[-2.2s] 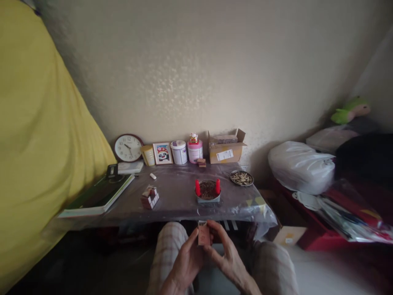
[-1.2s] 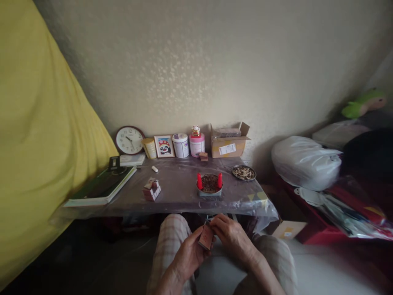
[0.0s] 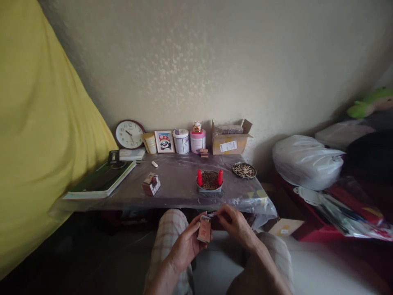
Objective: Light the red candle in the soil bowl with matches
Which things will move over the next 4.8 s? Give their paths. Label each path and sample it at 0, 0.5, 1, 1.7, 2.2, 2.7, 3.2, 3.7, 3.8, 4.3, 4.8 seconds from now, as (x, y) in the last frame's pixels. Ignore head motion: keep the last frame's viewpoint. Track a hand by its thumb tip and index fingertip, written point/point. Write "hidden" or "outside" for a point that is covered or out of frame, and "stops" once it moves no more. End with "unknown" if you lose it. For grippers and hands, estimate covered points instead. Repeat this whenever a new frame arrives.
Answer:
small brown matchbox: (204, 229) (201, 224) (200, 221) (201, 222) (204, 222) (205, 218) (202, 214) (203, 210) stops
wooden matchstick: (212, 214) (212, 213) (210, 213) hidden hidden hidden (219, 205) (210, 208) stops
left hand: (200, 221)/(205, 214) (197, 219)/(200, 208) (195, 217)/(198, 207) (196, 217)/(201, 209) (196, 215)/(204, 215) (205, 223)/(205, 213) (199, 216)/(201, 209) (199, 214)/(201, 208) (199, 213)/(201, 208) stops
right hand: (221, 217)/(218, 218) (220, 213)/(218, 213) (215, 216)/(213, 212) (206, 235)/(206, 211) (209, 228)/(208, 214) (210, 224)/(209, 211) (228, 205)/(225, 202) (217, 210)/(214, 207) (215, 212)/(211, 209) (214, 215)/(208, 213) (218, 212)/(212, 209)

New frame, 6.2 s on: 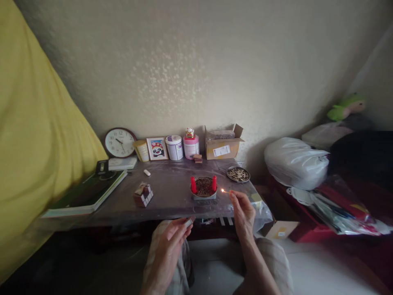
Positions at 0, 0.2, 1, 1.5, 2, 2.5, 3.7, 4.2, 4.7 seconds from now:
small brown matchbox: (190, 221) (190, 221) (188, 220) (186, 218) (184, 217) (183, 216) (183, 217) (190, 217) (193, 220)
wooden matchstick: (227, 192) (226, 190) (220, 185) (218, 181) (218, 177) (218, 177) (218, 177) (238, 178) hidden
left hand: (184, 223)/(188, 219) (183, 223)/(188, 219) (182, 222)/(186, 219) (182, 219)/(185, 217) (179, 218)/(183, 215) (180, 216)/(183, 215) (179, 217)/(182, 215) (186, 217)/(187, 217) unknown
right hand: (232, 194)/(230, 195) (231, 193)/(229, 193) (224, 188)/(224, 190) (223, 183)/(223, 184) (222, 179)/(222, 180) (221, 178)/(221, 179) (222, 178)/(222, 179) (239, 179)/(240, 181) (234, 182)/(233, 185)

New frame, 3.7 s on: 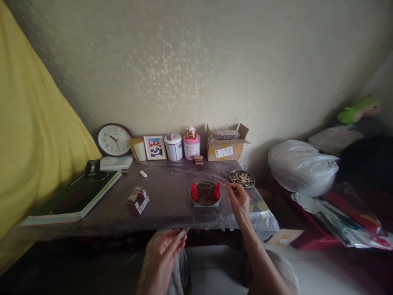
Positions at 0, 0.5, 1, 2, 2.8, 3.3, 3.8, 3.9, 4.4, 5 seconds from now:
small brown matchbox: (183, 234) (190, 233) (194, 237) (203, 245) (201, 246) (204, 262) (205, 266) (204, 261) (197, 248) (197, 250)
wooden matchstick: (223, 184) (243, 185) hidden hidden hidden hidden hidden hidden hidden hidden
wooden matchstick: hidden hidden hidden hidden hidden hidden hidden (214, 246) (215, 236) (209, 237)
right hand: (227, 186)/(227, 187) (244, 187)/(244, 188) (240, 191)/(238, 193) (209, 255)/(207, 240) (209, 247)/(205, 239) (208, 247)/(205, 249) (215, 250)/(214, 253) (221, 246)/(218, 249) (220, 242)/(219, 240) (215, 241)/(212, 237)

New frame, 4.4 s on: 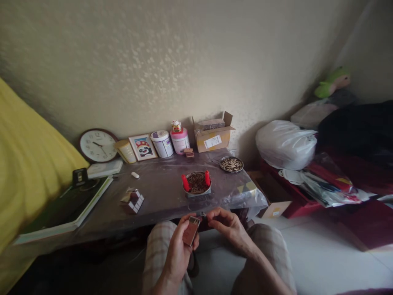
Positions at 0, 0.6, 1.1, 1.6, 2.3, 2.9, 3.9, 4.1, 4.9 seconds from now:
small brown matchbox: (191, 231) (190, 232) (188, 230) (196, 221) (198, 216) (196, 214) stops
wooden matchstick: (205, 217) (200, 219) hidden hidden (205, 209) (202, 212) (215, 195) (204, 209) (216, 194)
right hand: (210, 221)/(209, 220) (205, 222)/(203, 219) (192, 243)/(190, 223) (205, 225)/(203, 212) (214, 212)/(210, 210) (210, 218)/(205, 217) (221, 200)/(219, 199) (212, 211)/(208, 212) (223, 198)/(221, 198)

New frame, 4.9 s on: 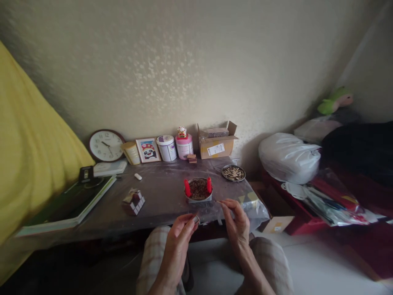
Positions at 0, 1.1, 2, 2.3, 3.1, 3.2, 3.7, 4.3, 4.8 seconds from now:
small brown matchbox: (196, 219) (193, 220) (187, 224) (188, 223) (186, 221) stops
wooden matchstick: (218, 202) (222, 198) (220, 193) (220, 191) (215, 184) (214, 183) (214, 179) stops
left hand: (193, 220)/(196, 216) (189, 222)/(190, 219) (183, 226)/(185, 223) (182, 224)/(185, 221) stops
right hand: (224, 205)/(222, 206) (228, 200)/(226, 201) (225, 195)/(223, 195) (224, 193)/(221, 193) (220, 187)/(219, 188) (219, 186)/(219, 187) (219, 181)/(218, 182) stops

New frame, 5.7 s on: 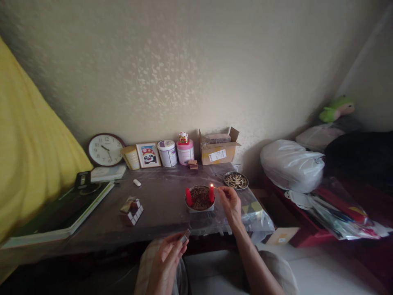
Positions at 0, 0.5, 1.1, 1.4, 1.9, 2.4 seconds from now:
right hand: (220, 189)/(219, 191) (218, 190)/(217, 191) (220, 190)/(219, 191) (220, 190)/(219, 191) (223, 187)/(223, 188) (244, 191)/(246, 196)

